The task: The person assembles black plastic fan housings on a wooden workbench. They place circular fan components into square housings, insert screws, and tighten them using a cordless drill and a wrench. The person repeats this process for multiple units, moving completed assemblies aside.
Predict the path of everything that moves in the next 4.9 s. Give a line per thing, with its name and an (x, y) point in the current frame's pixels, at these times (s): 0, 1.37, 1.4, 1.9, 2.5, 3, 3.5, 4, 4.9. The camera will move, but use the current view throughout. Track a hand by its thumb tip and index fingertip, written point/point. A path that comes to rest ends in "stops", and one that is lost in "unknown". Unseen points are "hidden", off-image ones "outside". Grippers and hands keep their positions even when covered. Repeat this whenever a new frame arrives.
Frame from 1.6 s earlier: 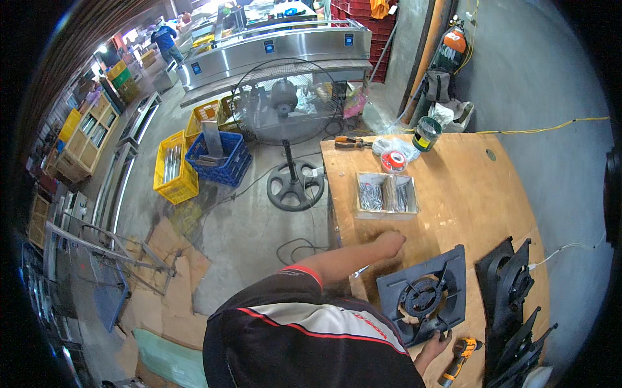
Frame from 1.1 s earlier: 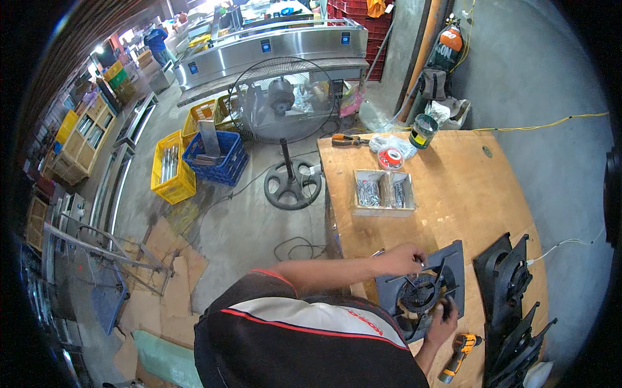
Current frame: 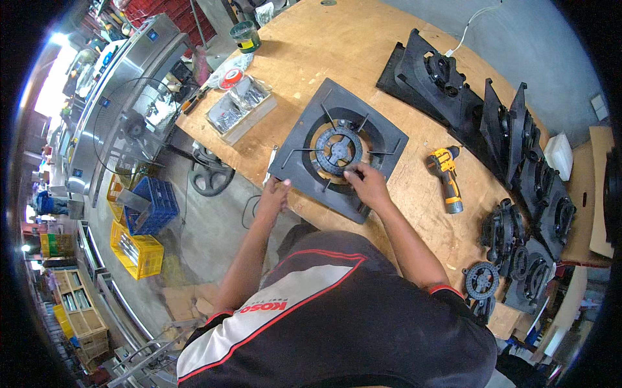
left hand: (287, 179)/(285, 182) (320, 173)/(312, 179) (320, 173)/(312, 179) (312, 190)/(308, 189) (315, 171)/(320, 161) (285, 178)/(278, 171) (302, 165)/(300, 160) (306, 167)/(303, 163) (307, 167)/(310, 169)
right hand: (346, 174)/(348, 169) (326, 156)/(329, 153) (327, 156)/(331, 153) (321, 163)/(327, 157) (321, 188)/(317, 172) (364, 182)/(367, 174) (365, 173)/(369, 169) (373, 166)/(373, 164) (367, 167)/(368, 160)

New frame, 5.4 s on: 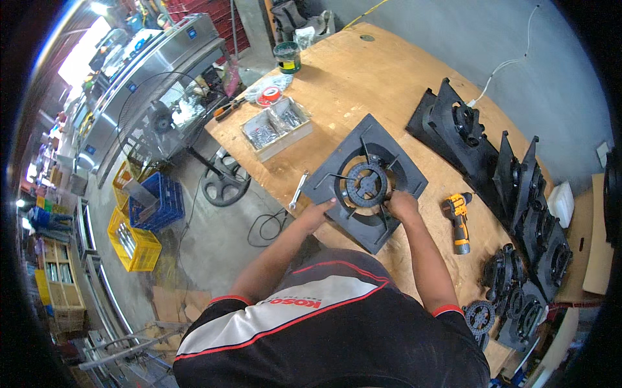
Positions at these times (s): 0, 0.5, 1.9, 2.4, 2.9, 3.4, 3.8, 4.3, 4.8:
left hand: (333, 198)/(337, 200) (336, 202)/(339, 195) (291, 131)/(287, 125) (295, 139)/(292, 130) (294, 134)/(293, 129) (290, 136)/(290, 129) (289, 133)/(290, 126) stops
right hand: (387, 203)/(391, 201) (387, 211)/(390, 207) (421, 245)/(423, 246) (420, 244)/(422, 245) (421, 243)/(423, 245) (418, 243)/(421, 244) (418, 242)/(419, 245) (453, 228)/(466, 223) (446, 234)/(462, 232)

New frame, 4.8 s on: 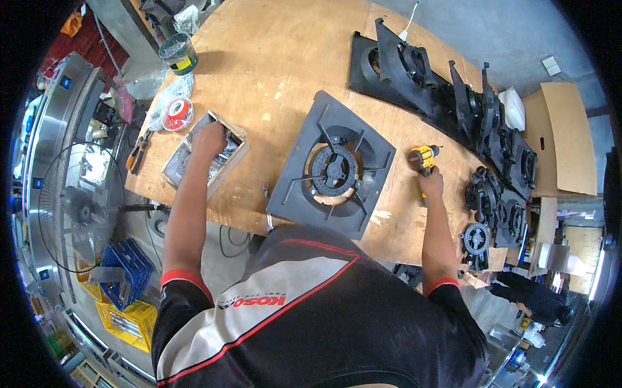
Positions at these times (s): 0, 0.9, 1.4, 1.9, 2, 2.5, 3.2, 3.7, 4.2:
yellow and black cordless drill: (425, 165) (364, 224) (362, 217) (357, 218) (357, 218) (359, 214) stops
left hand: (218, 138)/(217, 135) (286, 193)/(293, 190) (313, 182)/(320, 175) unknown
right hand: (420, 175)/(433, 168) (356, 250)/(358, 237) (356, 242)/(357, 230) (357, 236)/(358, 219) (360, 241)/(357, 225) (351, 238)/(353, 222) (352, 234)/(354, 213) stops

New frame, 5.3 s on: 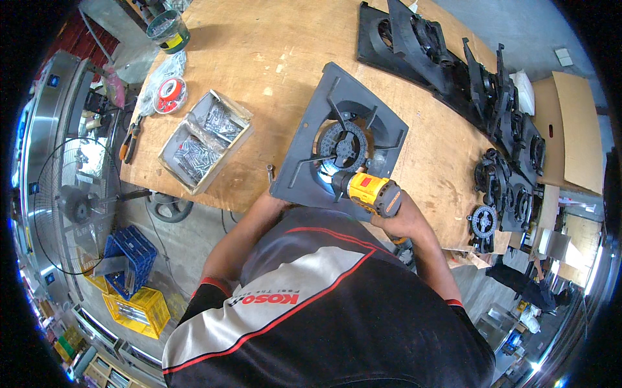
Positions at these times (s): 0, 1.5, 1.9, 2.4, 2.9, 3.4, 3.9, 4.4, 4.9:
yellow and black cordless drill: (374, 195) (375, 193) (374, 192) (367, 199) (368, 197) (368, 192) (368, 191) (419, 154) (402, 138)
left hand: (336, 193)/(336, 159) (335, 179)/(339, 160) (333, 175)/(339, 161) (327, 172)/(333, 165) (292, 137)/(299, 138) (294, 135)/(300, 135) (292, 136)/(297, 134) (307, 113)/(309, 113) (350, 121)/(353, 123)
right hand: (367, 218)/(367, 197) (371, 215)/(370, 197) (370, 215)/(369, 195) (367, 219)/(364, 193) (374, 211)/(367, 187) (380, 205)/(361, 178) (378, 209)/(360, 177) (418, 181)/(413, 155) (395, 158)/(392, 137)

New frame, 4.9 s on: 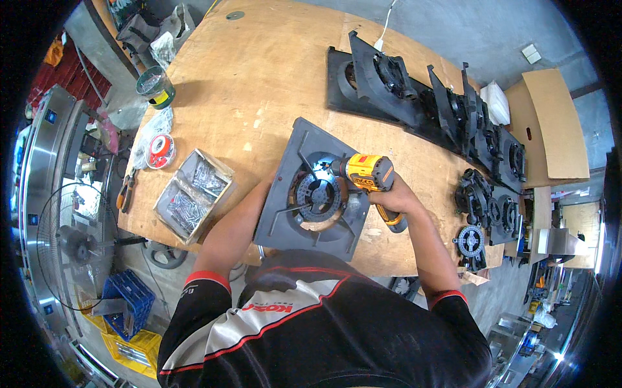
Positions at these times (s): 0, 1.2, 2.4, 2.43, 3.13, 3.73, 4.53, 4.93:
yellow and black cordless drill: (373, 178) (375, 171) (374, 171) (374, 171) (373, 171) (373, 169) (365, 169) (359, 167)
left hand: (324, 169)/(327, 170) (323, 166)/(326, 167) (318, 167)/(322, 168) (317, 167)/(320, 168) (300, 134)/(310, 146) stops
right hand: (369, 199)/(365, 179) (373, 191)/(364, 170) (372, 191)/(362, 170) (371, 192)/(362, 170) (369, 192)/(360, 170) (370, 189)/(364, 169) (374, 189)/(362, 169) (375, 178)/(353, 160)

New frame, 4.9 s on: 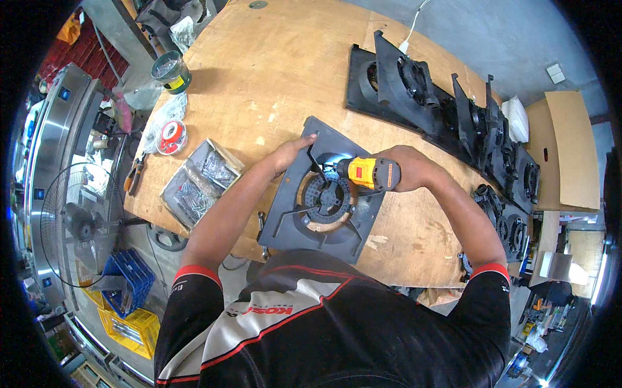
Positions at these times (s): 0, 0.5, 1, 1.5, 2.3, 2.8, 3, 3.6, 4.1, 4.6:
square black stove housing: (324, 192) (323, 192) (324, 193) (326, 192) (326, 192) (326, 192) (326, 192) (326, 192) (328, 192) (314, 177)
round black burner: (326, 198) (325, 198) (326, 199) (327, 196) (327, 196) (327, 196) (327, 196) (327, 196) (328, 197) (315, 183)
yellow and black cordless drill: (372, 174) (373, 173) (373, 172) (388, 205) (395, 237) (392, 238) (392, 238) (392, 239) (397, 251) (397, 251)
left hand: (317, 136)/(323, 146) (317, 134)/(324, 145) (316, 134)/(323, 146) (271, 187)/(276, 184) (252, 214)/(251, 204) (198, 171)/(195, 162) (216, 171)/(213, 160) (220, 170)/(218, 164) stops
right hand: (386, 186)/(366, 166) (388, 186)/(370, 165) (390, 184)/(371, 166) (386, 214)/(390, 189) (395, 246)/(406, 224) (392, 244)/(403, 223) (392, 243)/(402, 223) (391, 249)/(405, 225) (351, 257)/(362, 227) (298, 244)/(308, 220)

